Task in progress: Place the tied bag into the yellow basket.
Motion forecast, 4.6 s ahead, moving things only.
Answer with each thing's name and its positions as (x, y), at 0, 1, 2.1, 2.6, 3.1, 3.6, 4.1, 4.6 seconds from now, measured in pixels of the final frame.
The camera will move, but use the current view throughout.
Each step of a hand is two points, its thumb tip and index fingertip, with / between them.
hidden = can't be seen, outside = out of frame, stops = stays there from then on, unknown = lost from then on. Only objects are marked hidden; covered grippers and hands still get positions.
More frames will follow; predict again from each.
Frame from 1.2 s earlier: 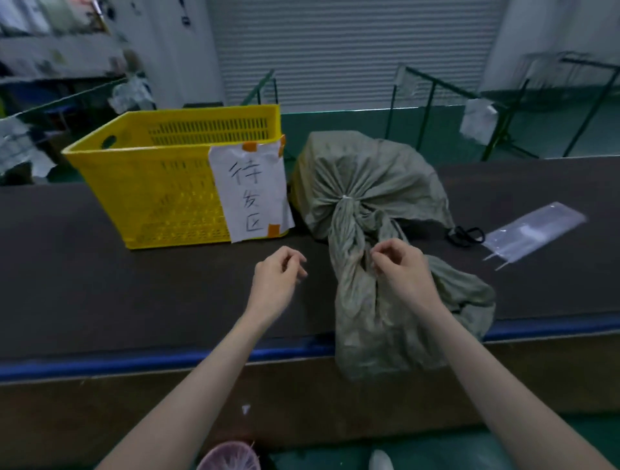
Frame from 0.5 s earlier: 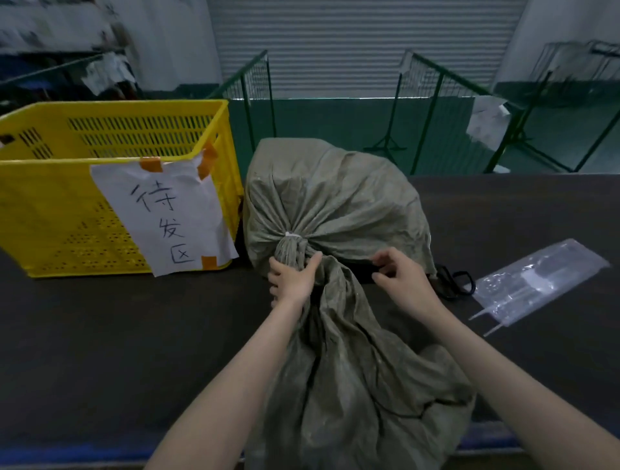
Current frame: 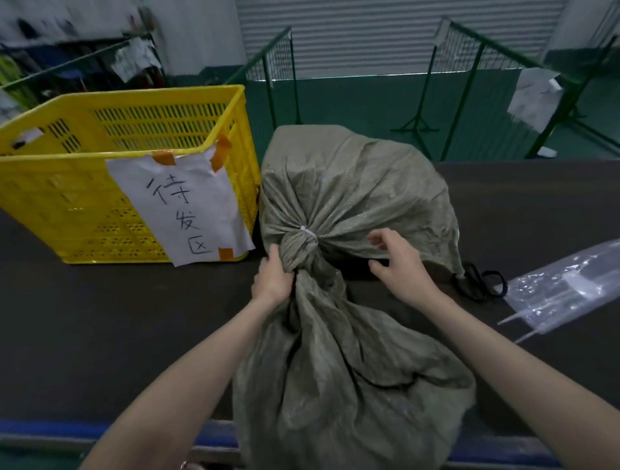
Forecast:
tied gray-green woven bag: (339, 237) (307, 223) (309, 220) (304, 186) (331, 197) (340, 203) (356, 183) (393, 114)
left hand: (292, 269)/(282, 251) (266, 322)/(240, 273) (224, 278)/(227, 252) (212, 126)/(215, 91) (278, 148)/(278, 132) (305, 162)/(292, 132) (305, 39)/(310, 13) (295, 2)/outside
right hand: (370, 264)/(366, 240) (312, 247)/(308, 234) (330, 221)/(322, 217) (370, 95)/(362, 91) (359, 148)/(375, 122) (358, 183)/(389, 161) (413, 133)/(416, 135) outside

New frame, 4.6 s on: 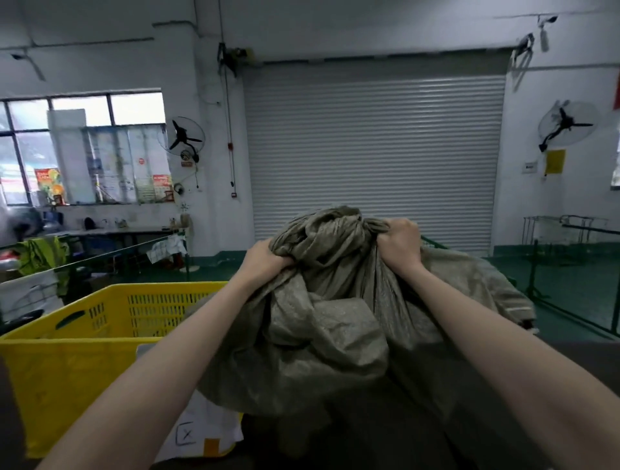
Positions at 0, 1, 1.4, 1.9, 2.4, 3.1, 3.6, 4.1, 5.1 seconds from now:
tied gray-green woven bag: (358, 320) (205, 222) (126, 254) (112, 326) (105, 329) (104, 312) (108, 303) (138, 291) (137, 318)
left hand: (296, 259)/(293, 251) (120, 208)/(116, 203) (46, 227)/(42, 219) (52, 305)/(51, 297) (61, 293)/(57, 298) (84, 263)/(100, 263) (96, 248)/(96, 254) (120, 248)/(131, 258) (139, 327)/(141, 330)
right hand: (382, 238)/(379, 242) (195, 152)/(192, 155) (149, 191)/(145, 194) (149, 278)/(150, 278) (134, 287)/(155, 271) (55, 313)/(77, 303) (120, 255)/(129, 252) (157, 223)/(158, 223) (178, 326)/(178, 312)

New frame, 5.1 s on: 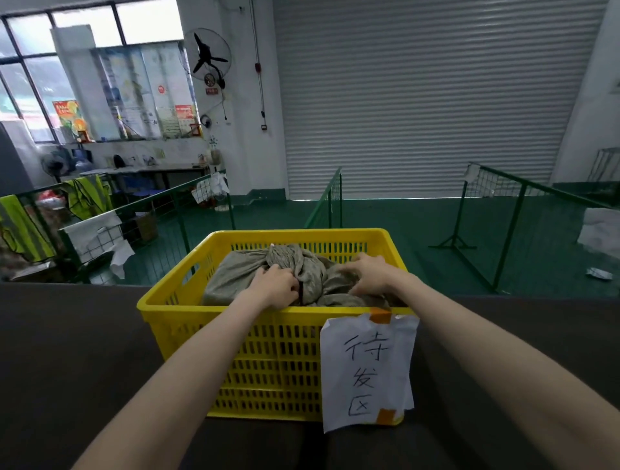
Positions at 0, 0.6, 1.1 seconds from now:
left hand: (297, 290)/(293, 291) (300, 288)/(300, 287) (306, 285)/(306, 288)
right hand: (349, 290)/(336, 272) (361, 296)/(354, 291) (365, 300)/(386, 314)

